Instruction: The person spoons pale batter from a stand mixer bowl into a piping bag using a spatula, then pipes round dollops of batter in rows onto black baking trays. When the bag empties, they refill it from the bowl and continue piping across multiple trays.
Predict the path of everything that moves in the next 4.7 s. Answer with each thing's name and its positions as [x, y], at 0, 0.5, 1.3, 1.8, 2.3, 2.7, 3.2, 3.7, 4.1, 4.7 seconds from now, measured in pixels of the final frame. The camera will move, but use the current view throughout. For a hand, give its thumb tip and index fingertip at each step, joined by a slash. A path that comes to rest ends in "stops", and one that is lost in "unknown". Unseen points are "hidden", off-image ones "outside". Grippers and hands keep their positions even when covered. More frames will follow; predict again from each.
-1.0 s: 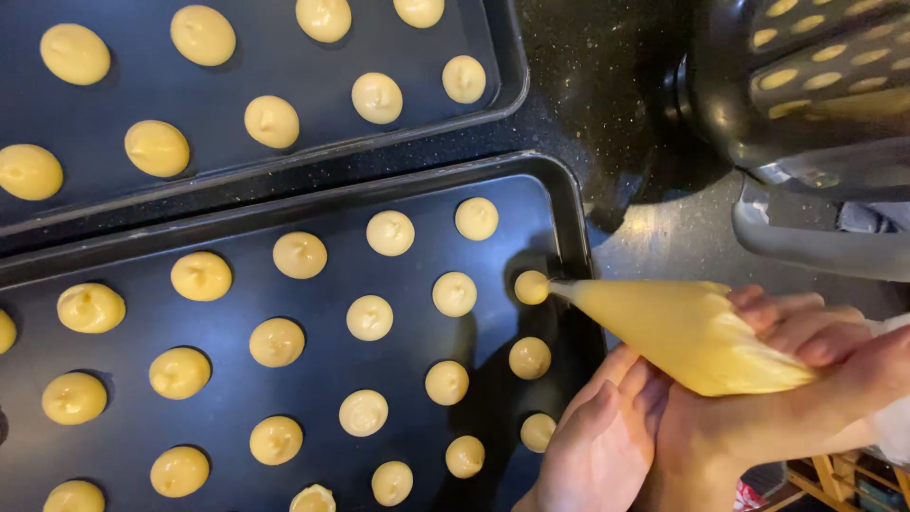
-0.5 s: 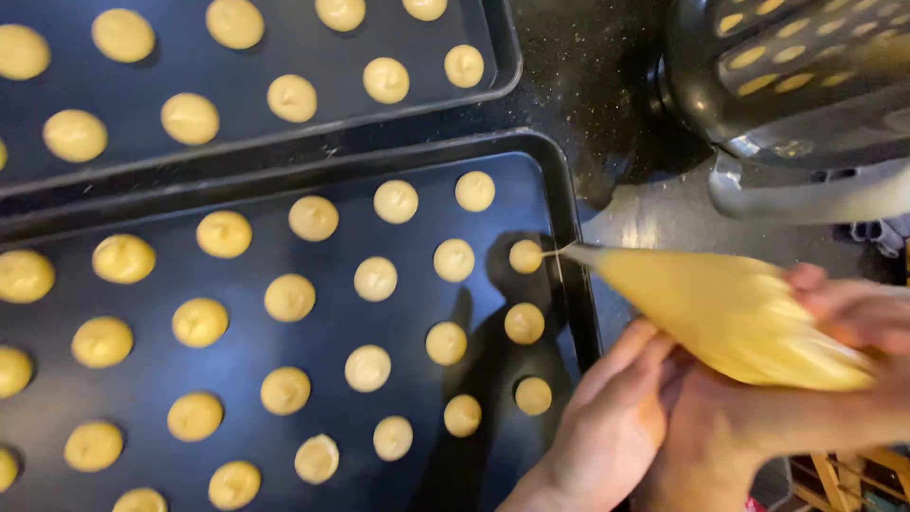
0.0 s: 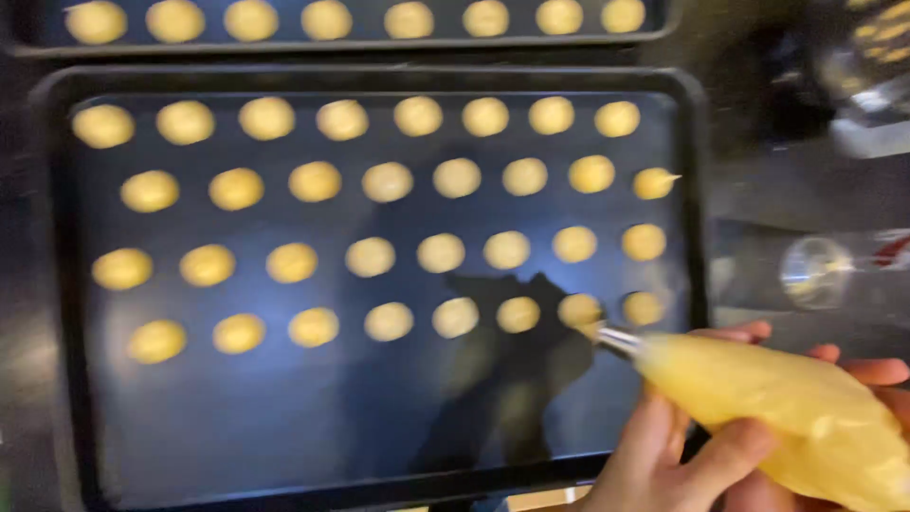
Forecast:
piping bag of yellow batter: [775, 405] [298, 461] [264, 453] [248, 438] [288, 472] [313, 428] [305, 432] [305, 420] [341, 442] [334, 430]
left hand: [757, 435]/[743, 342] [227, 477]/[318, 412] [227, 448]/[302, 411] [143, 497]/[275, 396] outside/[308, 414] [270, 419]/[317, 420] [259, 432]/[313, 426] [228, 447]/[333, 386] [267, 461]/[372, 404] [294, 423]/[342, 426]
right hand: outside/[819, 475] outside/[344, 502] outside/[291, 510] [325, 480]/[304, 465] [355, 499]/[350, 472] [371, 488]/[369, 466] [371, 495]/[363, 467] [396, 461]/[371, 444] [391, 489]/[385, 456] [398, 491]/[398, 461]

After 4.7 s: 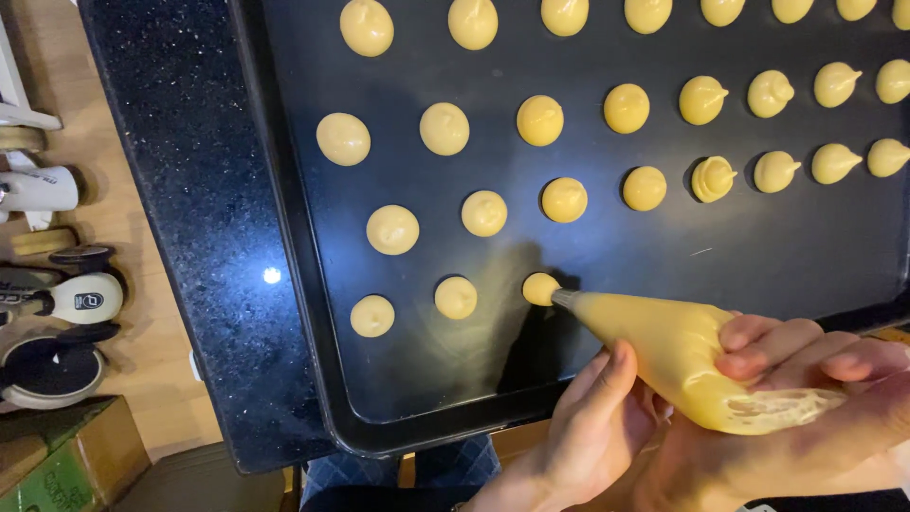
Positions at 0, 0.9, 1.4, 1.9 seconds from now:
piping bag of yellow batter: [682, 354] [740, 375] [701, 353] [712, 365]
left hand: [617, 347]/[663, 353] [680, 398]/[714, 325] [631, 337]/[695, 321] [647, 345]/[721, 328]
right hand: [893, 411]/[798, 388] outside/[831, 375] outside/[837, 379] outside/[851, 383]

